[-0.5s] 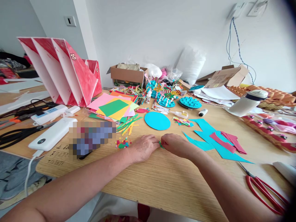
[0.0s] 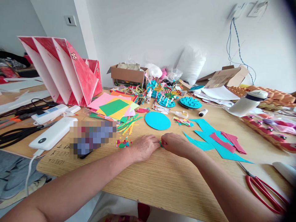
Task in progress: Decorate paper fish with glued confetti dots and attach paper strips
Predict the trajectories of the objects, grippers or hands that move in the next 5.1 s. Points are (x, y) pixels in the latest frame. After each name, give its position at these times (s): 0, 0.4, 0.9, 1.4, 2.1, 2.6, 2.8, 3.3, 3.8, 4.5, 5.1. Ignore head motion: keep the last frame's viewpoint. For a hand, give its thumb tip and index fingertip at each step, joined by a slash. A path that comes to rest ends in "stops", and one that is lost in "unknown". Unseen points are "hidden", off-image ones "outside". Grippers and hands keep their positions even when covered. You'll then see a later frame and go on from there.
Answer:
left hand: (157, 148)/(158, 149) (157, 147)/(160, 149) (156, 147)/(160, 148) (155, 147)/(159, 149) (156, 147)/(161, 149) (155, 147)/(160, 149) (155, 148)/(160, 149) (156, 148)/(160, 149) (154, 148)/(160, 149) (117, 141)/(119, 144) (116, 139)/(118, 139)
right hand: (167, 143)/(165, 147) (167, 142)/(165, 145) (168, 143)/(164, 146) (168, 144)/(162, 147) (167, 144)/(162, 148) (169, 144)/(164, 148) (171, 140)/(165, 143) (167, 143)/(162, 145) (167, 142)/(163, 145) (179, 164)/(175, 170) (180, 175)/(177, 183)

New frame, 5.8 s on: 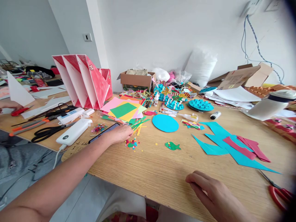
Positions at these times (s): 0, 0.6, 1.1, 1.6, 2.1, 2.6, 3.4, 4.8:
left hand: (129, 135)/(128, 139) (128, 143)/(130, 145) (129, 139)/(132, 143) (131, 141)/(131, 143) (132, 143)/(133, 144) (131, 143)/(133, 145) (129, 138)/(129, 142) (133, 138)/(131, 140)
right hand: (191, 182)/(187, 188) (189, 185)/(188, 194) (190, 185)/(189, 195) (190, 186)/(188, 195) (179, 180)/(176, 188) (156, 148)/(153, 153) (137, 141)/(135, 142) (135, 137)/(135, 138)

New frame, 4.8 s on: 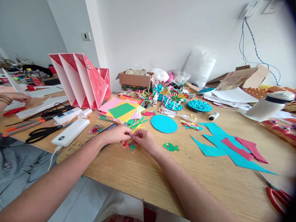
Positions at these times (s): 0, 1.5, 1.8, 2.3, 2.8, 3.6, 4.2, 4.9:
yellow confetti dot: hidden hidden hidden hidden hidden (138, 134) (144, 129) (163, 137)
left hand: (131, 139)/(129, 141) (125, 138)/(127, 142) (126, 138)/(128, 143) (126, 142)/(127, 145) (124, 142)/(127, 146) (139, 139)/(139, 138) (140, 135)/(137, 136) (141, 142)/(139, 145)
right hand: (133, 138)/(133, 139) (130, 146)/(130, 147) (132, 144)/(131, 146) (130, 145)/(130, 147) (133, 143)/(133, 145) (138, 134)/(140, 138) (144, 129)/(144, 131) (164, 137)/(164, 140)

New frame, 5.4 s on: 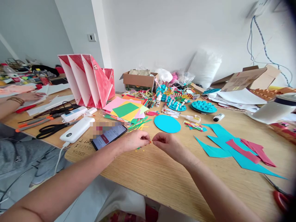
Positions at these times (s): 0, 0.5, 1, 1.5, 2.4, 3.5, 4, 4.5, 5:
yellow confetti dot: (152, 142) (156, 145) (177, 147) (174, 148) hidden hidden hidden hidden hidden
left hand: (149, 143)/(149, 144) (155, 145)/(155, 147) (163, 145)/(164, 149) (166, 150)/(169, 150) (166, 148)/(170, 149) (166, 150)/(168, 151) (166, 150)/(168, 151) (165, 150)/(168, 151) (151, 134)/(154, 137)
right hand: (155, 143)/(154, 145) (160, 144)/(160, 148) (182, 147)/(181, 152) (179, 147)/(177, 151) (179, 147)/(177, 150) (180, 146)/(179, 149) (178, 147)/(176, 151) (178, 146)/(176, 151) (185, 154)/(181, 158)

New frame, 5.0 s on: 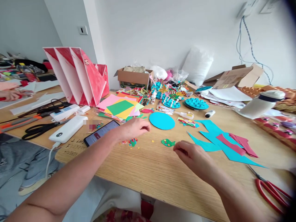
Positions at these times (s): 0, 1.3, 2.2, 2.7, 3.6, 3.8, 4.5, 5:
pink confetti dot: hidden hidden (131, 135) (134, 137) (147, 140) (149, 140) (152, 149) (154, 146)
left hand: (146, 131)/(148, 134) (126, 140)/(125, 145) (132, 135)/(130, 136) (137, 137)/(134, 137) (148, 141)/(149, 141) (150, 139)/(151, 141) (154, 142)/(151, 143) (152, 142)/(151, 142)
right hand: (179, 149)/(175, 154) (182, 175)/(181, 183) (144, 146)/(141, 149) (135, 138)/(135, 141) (149, 138)/(149, 141) (152, 140)/(152, 144) (159, 139)/(156, 140) (158, 146)/(156, 147)

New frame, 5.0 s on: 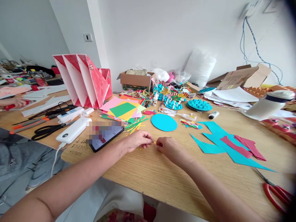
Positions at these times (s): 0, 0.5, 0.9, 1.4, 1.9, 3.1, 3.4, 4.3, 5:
pink confetti dot: (155, 147) (157, 145) (158, 143) (160, 142) (157, 143) (168, 148) (166, 148) (165, 150) (166, 151)
left hand: (154, 143)/(153, 143) (154, 144)/(153, 142) (155, 144)/(153, 144) (158, 146)/(158, 146) (158, 146)/(157, 145) (167, 152)/(167, 150) (170, 150)/(165, 151) (165, 150)/(163, 152) (164, 151)/(164, 153)
right hand: (160, 147)/(158, 149) (162, 147)/(158, 149) (162, 143)/(159, 146) (160, 142)/(161, 143) (158, 143)/(159, 146) (171, 148)/(172, 151) (168, 149)/(168, 151) (167, 151)/(166, 154) (166, 152)/(168, 154)

